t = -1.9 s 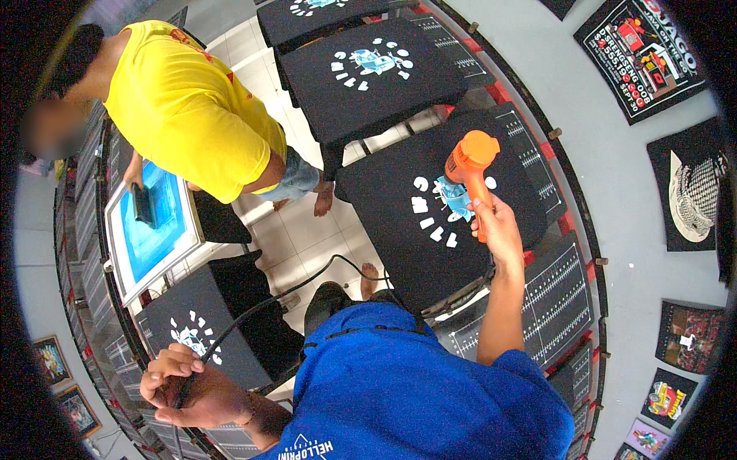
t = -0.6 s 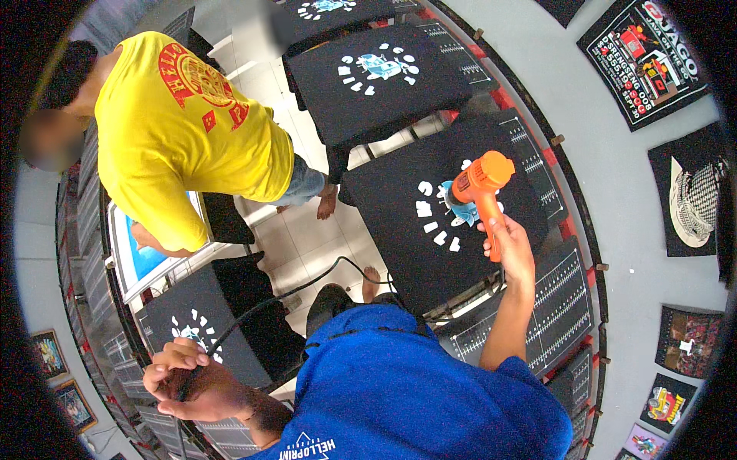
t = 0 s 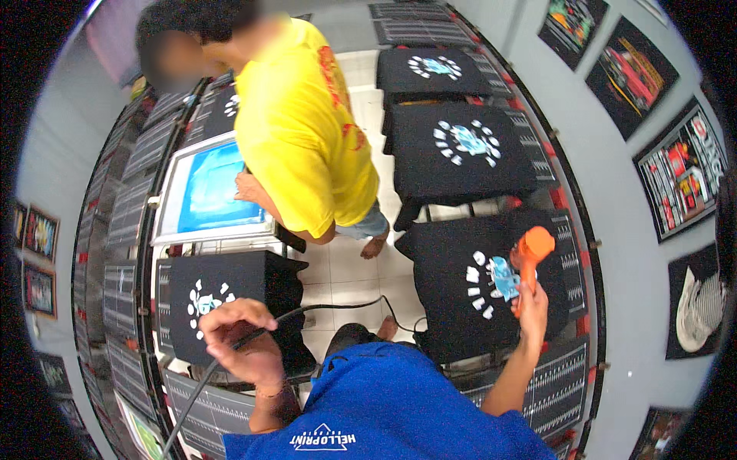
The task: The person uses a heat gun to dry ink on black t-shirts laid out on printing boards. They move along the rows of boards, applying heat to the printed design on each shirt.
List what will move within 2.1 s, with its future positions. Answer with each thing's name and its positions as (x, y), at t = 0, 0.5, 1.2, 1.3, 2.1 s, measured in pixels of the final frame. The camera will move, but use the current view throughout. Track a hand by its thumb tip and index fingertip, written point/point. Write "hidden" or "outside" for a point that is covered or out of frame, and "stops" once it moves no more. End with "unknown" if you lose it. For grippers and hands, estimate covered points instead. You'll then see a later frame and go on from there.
orange heat gun: (530, 255) (523, 295) hidden hidden hidden
black power cord: (294, 312) (222, 362) (111, 420) hidden hidden
left hand: (201, 350)/(232, 314) (225, 336)/(249, 325) unknown
right hand: (526, 283)/(521, 281) (515, 323)/(514, 308) unknown

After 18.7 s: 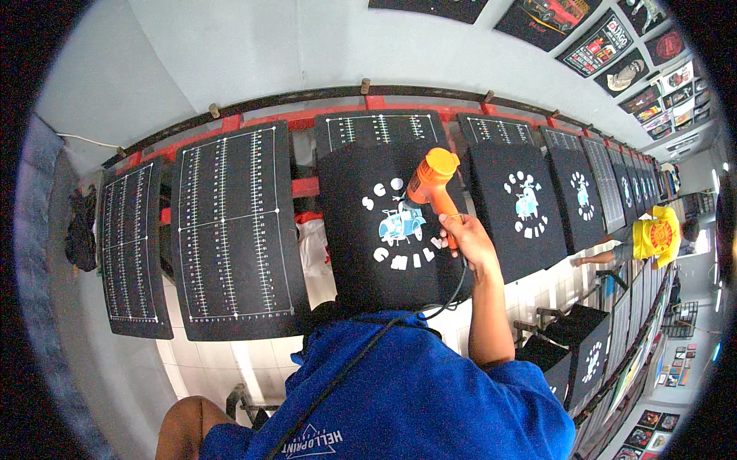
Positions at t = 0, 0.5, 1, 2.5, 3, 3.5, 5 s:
orange heat gun: (435, 184) (436, 194) (433, 207) (437, 206) (440, 212) (420, 210) (417, 217)
black power cord: (351, 362) (351, 367) (350, 372) hidden hidden (348, 378) (348, 377)
right hand: (439, 215)/(442, 228) (441, 229)/(444, 240) (441, 243)/(442, 250) (441, 243)/(444, 250) (445, 252)/(446, 256) (428, 250)/(430, 254) (430, 260)/(430, 262)

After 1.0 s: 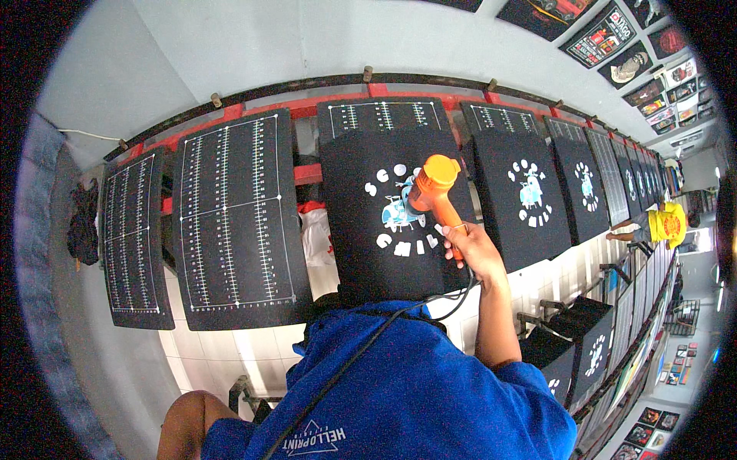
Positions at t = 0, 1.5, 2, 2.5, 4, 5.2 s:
orange heat gun: (435, 191) (439, 190) (443, 196) (422, 194) (420, 201) (390, 193)
black power cord: (351, 359) hidden hidden (349, 365) (350, 365) outside
right hand: (444, 228)/(445, 235) (444, 227)/(447, 235) (448, 237)/(449, 241) (431, 234)/(433, 239) (433, 245)/(433, 247) (413, 226)/(413, 227)

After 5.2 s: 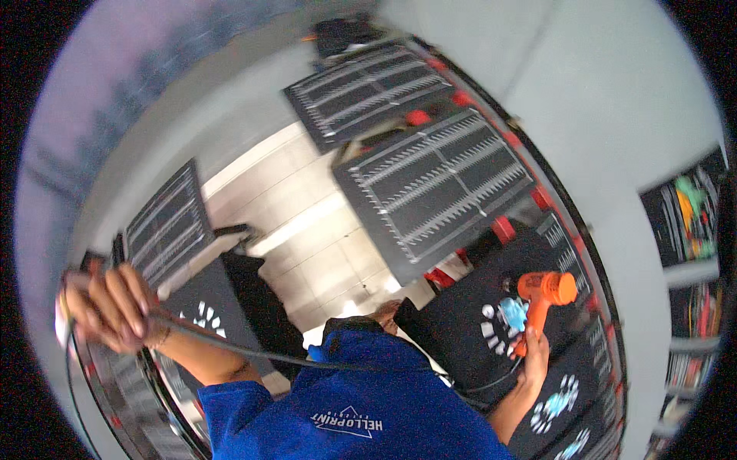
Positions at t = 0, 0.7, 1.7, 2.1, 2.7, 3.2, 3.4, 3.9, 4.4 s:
orange heat gun: (544, 297) (326, 242) (489, 258) (175, 259) (149, 357) (157, 362) (158, 362) (154, 355) (159, 355)
black power cord: (259, 353) (193, 435) (182, 328) (177, 436) (361, 403) (358, 406) (357, 409) (363, 413) outside
left hand: (84, 337)/(90, 323) (126, 449)/(135, 442) (85, 363)/(92, 344) (176, 410)/(187, 403) (364, 455)/(366, 446) outside outside outside outside
right hand: (531, 325)/(525, 327) (353, 297)/(357, 281) (449, 340)/(458, 308) (195, 277)/(208, 273) (157, 347)/(166, 341) (166, 352)/(173, 346) (168, 352)/(175, 346) (163, 347)/(170, 341) (167, 344)/(174, 339)

